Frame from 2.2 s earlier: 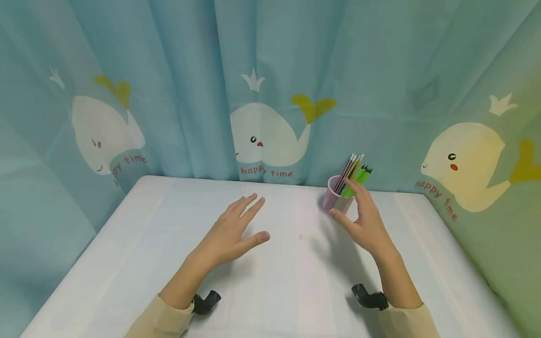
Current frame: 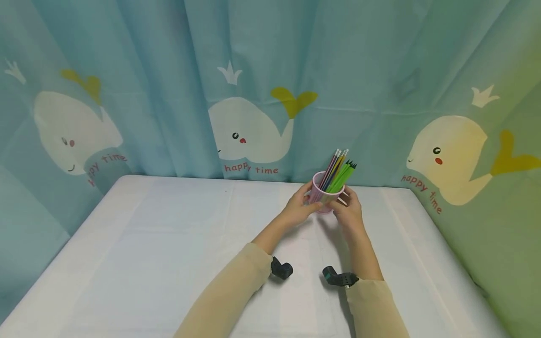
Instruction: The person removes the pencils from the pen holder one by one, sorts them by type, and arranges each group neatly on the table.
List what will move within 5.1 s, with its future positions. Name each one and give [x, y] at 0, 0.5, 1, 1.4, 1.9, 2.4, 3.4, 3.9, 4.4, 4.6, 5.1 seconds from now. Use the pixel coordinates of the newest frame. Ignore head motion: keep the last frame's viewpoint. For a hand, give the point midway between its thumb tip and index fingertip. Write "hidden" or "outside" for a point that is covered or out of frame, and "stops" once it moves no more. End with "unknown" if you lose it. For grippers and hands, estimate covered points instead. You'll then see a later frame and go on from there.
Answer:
pink pen holder with pencils: [325, 192] [324, 193] [313, 198] [306, 201] [296, 206] [285, 210] [264, 221] [254, 227] [252, 231] stops
left hand: [318, 191] [315, 194] [302, 198] [294, 201] [284, 205] [272, 208] [251, 215] [245, 221] [246, 226] stops
right hand: [336, 194] [333, 195] [322, 197] [315, 200] [305, 203] [293, 206] [272, 216] [263, 224] [267, 222] [270, 214] [267, 214]

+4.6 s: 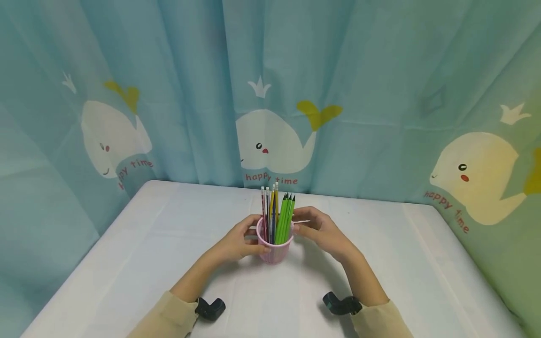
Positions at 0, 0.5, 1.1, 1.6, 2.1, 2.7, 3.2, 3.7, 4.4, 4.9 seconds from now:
green pencil: hidden hidden [295, 218] [298, 216] [300, 214] [307, 210] [314, 206] [317, 206] [322, 210] [318, 219]
right hand: [292, 223] [289, 223] [293, 222] [298, 216] [300, 211] [310, 207] [315, 203] [319, 202] [323, 203] [319, 209]

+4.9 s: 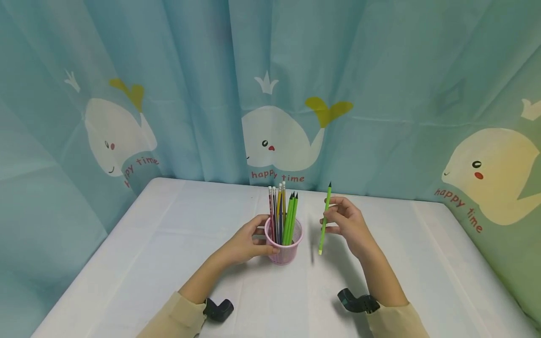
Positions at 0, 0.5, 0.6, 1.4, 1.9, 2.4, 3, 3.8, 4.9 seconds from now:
green pencil: [325, 219] [321, 225] [320, 227] [319, 234] [317, 238] [318, 242] [318, 247] stops
right hand: [326, 209] [322, 214] [321, 216] [318, 221] [316, 225] [316, 228] [314, 232] [306, 218] [295, 219]

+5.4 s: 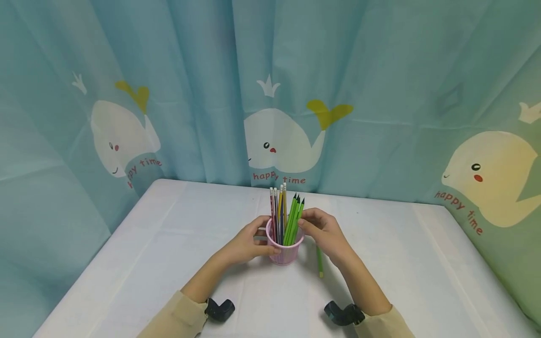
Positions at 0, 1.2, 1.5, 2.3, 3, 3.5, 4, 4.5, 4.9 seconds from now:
green pencil: [297, 222] [303, 220] [305, 219] [313, 214] [321, 210] [323, 210] [326, 210] stops
right hand: [299, 220] [306, 218] [309, 215] [316, 206] [325, 196] [331, 193] stops

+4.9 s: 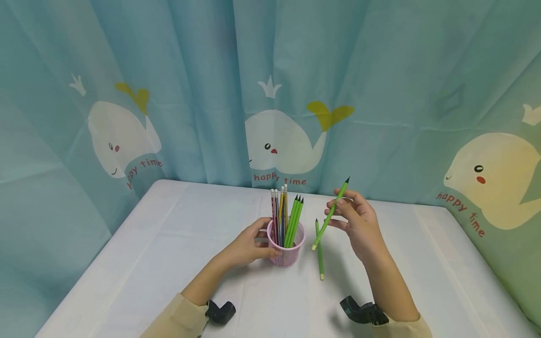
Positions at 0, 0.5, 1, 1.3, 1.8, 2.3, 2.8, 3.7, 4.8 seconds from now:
green pencil: [331, 213] [333, 216] [335, 219] [336, 222] [334, 230] [331, 237] [329, 243] [322, 249] [322, 249]
right hand: [334, 197] [337, 199] [337, 201] [336, 206] [334, 213] [330, 218] [327, 224] [326, 226] [299, 217]

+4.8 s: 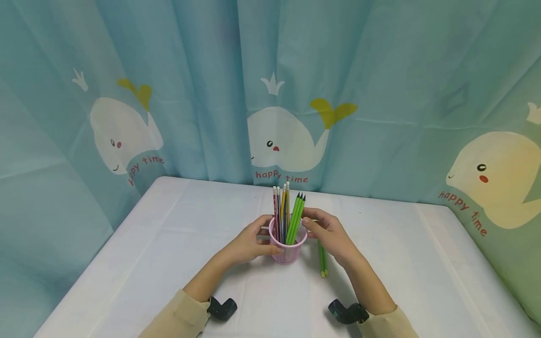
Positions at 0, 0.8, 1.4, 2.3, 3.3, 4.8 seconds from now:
green pencil: hidden [302, 222] [305, 221] [310, 218] [316, 213] [328, 213]
right hand: [301, 215] [304, 219] [306, 216] [313, 212] [322, 204] [334, 198]

